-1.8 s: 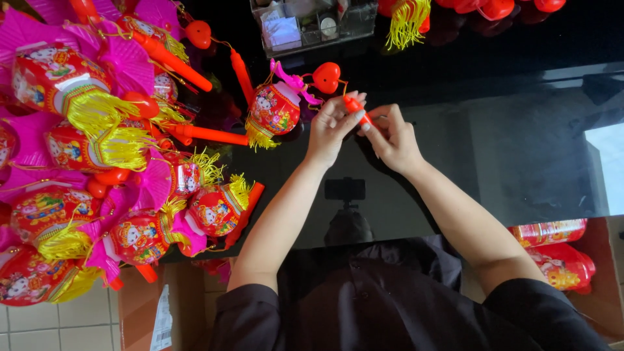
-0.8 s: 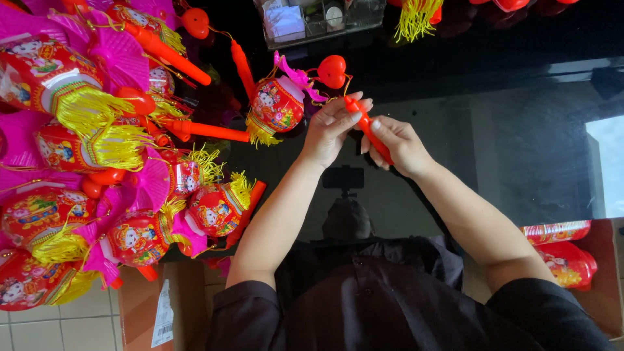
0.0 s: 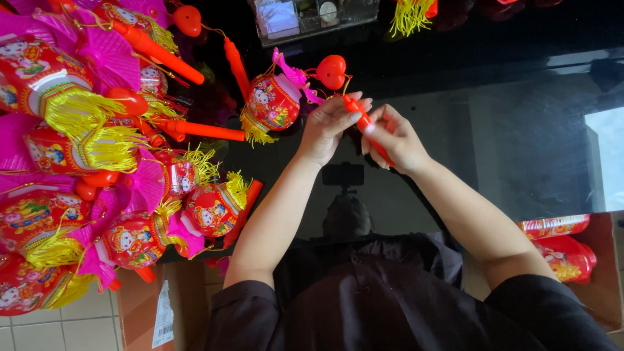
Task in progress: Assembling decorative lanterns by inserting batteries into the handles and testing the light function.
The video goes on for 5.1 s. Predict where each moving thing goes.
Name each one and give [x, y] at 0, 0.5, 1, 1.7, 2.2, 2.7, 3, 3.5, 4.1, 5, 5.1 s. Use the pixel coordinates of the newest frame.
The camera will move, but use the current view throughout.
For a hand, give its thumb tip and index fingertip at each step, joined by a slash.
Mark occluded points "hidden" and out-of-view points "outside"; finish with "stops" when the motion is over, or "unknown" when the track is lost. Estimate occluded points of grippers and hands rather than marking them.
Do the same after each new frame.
red lantern with pink roof, yellow tassel and corded cap: [273, 101] [274, 103] [275, 103] [275, 102] [275, 101] [279, 102] [278, 101] [282, 100] [291, 95] stops
left hand: [362, 117]/[359, 93] [363, 119]/[360, 98] [363, 119]/[361, 98] [360, 118]/[358, 100] [358, 113]/[354, 100] [356, 127]/[364, 104] [359, 120]/[362, 101] [357, 133]/[370, 105] [360, 116]/[365, 96] [360, 119]/[364, 106] [359, 118]/[364, 105]
right hand: [369, 125]/[366, 127] [369, 125]/[363, 129] [373, 118]/[368, 131] [371, 126]/[362, 138] [364, 128]/[362, 122] [379, 125]/[366, 148] [375, 120]/[360, 141] [378, 128]/[357, 152] [377, 114]/[358, 133] [379, 121]/[360, 143] [378, 119]/[358, 141]

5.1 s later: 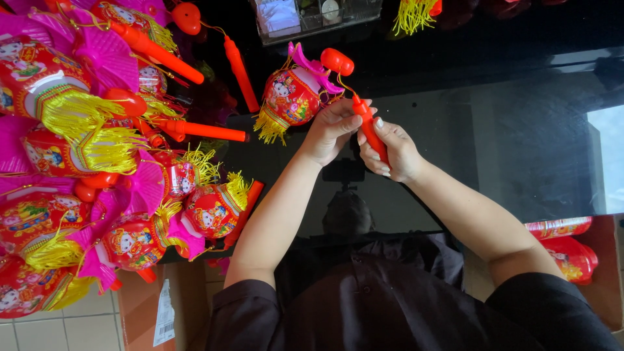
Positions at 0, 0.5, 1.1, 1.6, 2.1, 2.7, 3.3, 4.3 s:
red lantern with pink roof, yellow tassel and corded cap: [292, 97] [291, 97] [291, 94] [290, 95] [292, 97] [291, 96] [290, 95] [297, 109]
red plastic handle tube: [373, 137] [374, 138] [373, 136] [374, 137] [373, 134] [375, 138] [374, 136] [401, 110]
left hand: [361, 119]/[366, 105] [359, 120]/[365, 106] [359, 116]/[365, 100] [359, 114]/[364, 101] [361, 118]/[366, 103] [360, 114]/[366, 100] [359, 115]/[365, 100] [363, 163]/[359, 160]
right hand: [380, 120]/[359, 142] [379, 121]/[360, 141] [380, 119]/[360, 137] [381, 117]/[363, 139] [381, 116]/[363, 142] [381, 117]/[361, 137] [381, 115]/[359, 139] [396, 98]/[386, 103]

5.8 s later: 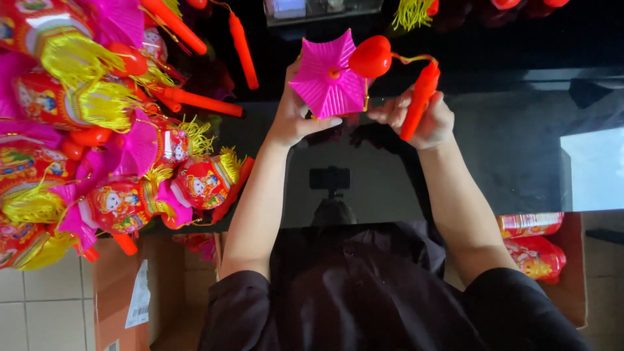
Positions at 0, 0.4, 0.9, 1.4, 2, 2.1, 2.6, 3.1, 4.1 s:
red lantern with pink roof, yellow tassel and corded cap: [329, 83] [338, 90] [327, 84] [335, 89] [326, 85] [331, 92] [338, 96] [339, 97] [348, 162]
red plastic handle tube: [418, 104] [403, 106] [404, 99] [406, 99] [400, 103] [401, 101] [390, 107] [390, 106] [399, 141]
left hand: [336, 124]/[310, 62] [350, 119]/[321, 68] [339, 105]/[303, 66] [343, 112]/[315, 68] [341, 113]/[306, 69] [339, 116]/[317, 76] [339, 113]/[329, 81] [339, 112]/[329, 84] [325, 169]/[336, 174]
right hand: [437, 98]/[399, 104] [413, 101]/[388, 95] [413, 80]/[381, 79] [393, 93]/[387, 91] [394, 90]/[387, 99] [414, 79]/[383, 82] [402, 85]/[374, 81] [401, 84]/[374, 80] [398, 177]/[384, 179]

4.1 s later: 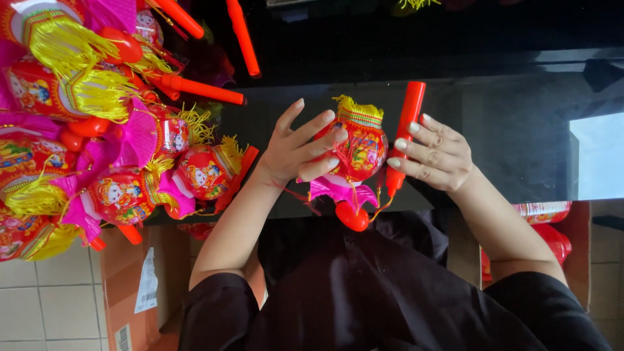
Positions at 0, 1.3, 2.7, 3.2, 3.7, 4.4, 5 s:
red lantern with pink roof, yellow tassel and corded cap: [353, 149] [311, 102] [292, 100] stops
red plastic handle tube: [407, 127] [388, 106] [394, 84] [394, 85] [391, 81] [396, 84] [396, 83]
left hand: [329, 157]/[340, 162] [327, 118]/[281, 104] [358, 63]/[366, 59] stops
right hand: [405, 165]/[390, 166] [387, 83]/[374, 83] [392, 95]/[402, 81] [401, 96]/[413, 89] [412, 83]/[414, 92] [404, 94]/[407, 99] [405, 92]/[412, 90]

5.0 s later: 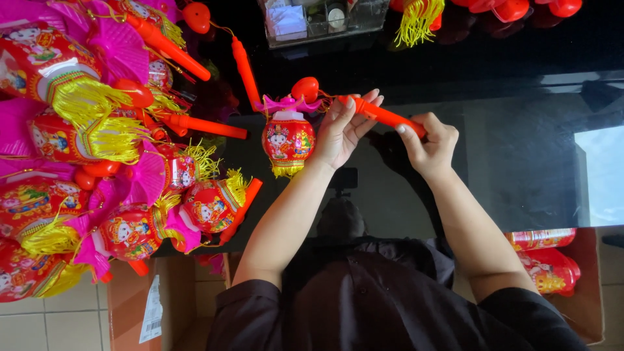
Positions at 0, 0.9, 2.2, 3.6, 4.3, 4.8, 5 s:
red plastic handle tube: [392, 119] [386, 122] [385, 124] [435, 123] [388, 131] [391, 104] [387, 105]
blue and white battery: hidden hidden hidden [363, 137] [372, 114] [378, 99] [376, 99]
left hand: [351, 100]/[359, 96] [346, 98]/[356, 95] [337, 93]/[353, 94] [368, 103]/[380, 117] [367, 117]/[378, 117] [348, 107]/[351, 93] [351, 103]/[352, 93]
right hand: [401, 128]/[408, 124] [390, 134]/[398, 120] [384, 134]/[395, 122] [463, 102]/[439, 101] [371, 134]/[372, 119] [380, 107]/[391, 102] [376, 106]/[385, 91]

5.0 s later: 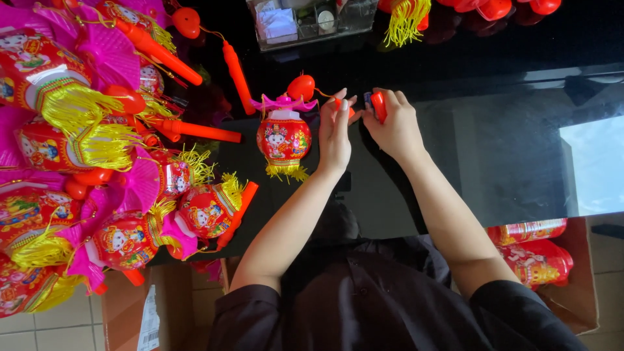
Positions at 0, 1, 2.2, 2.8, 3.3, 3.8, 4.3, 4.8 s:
red lantern with pink roof, yellow tassel and corded cap: [285, 137] [272, 136] stops
red plastic handle tube: [378, 105] [365, 135] [366, 130] [368, 128] [365, 127] stops
left hand: [343, 104]/[344, 94] [327, 96]/[339, 95] [334, 100]/[341, 90] [328, 98]/[337, 89] stops
right hand: [367, 107]/[376, 91] [363, 145]/[368, 135] [365, 145]/[373, 125] [373, 150]/[383, 134] [369, 148]/[383, 138] [364, 148]/[381, 140] [366, 144]/[382, 140] [361, 140]/[372, 132]

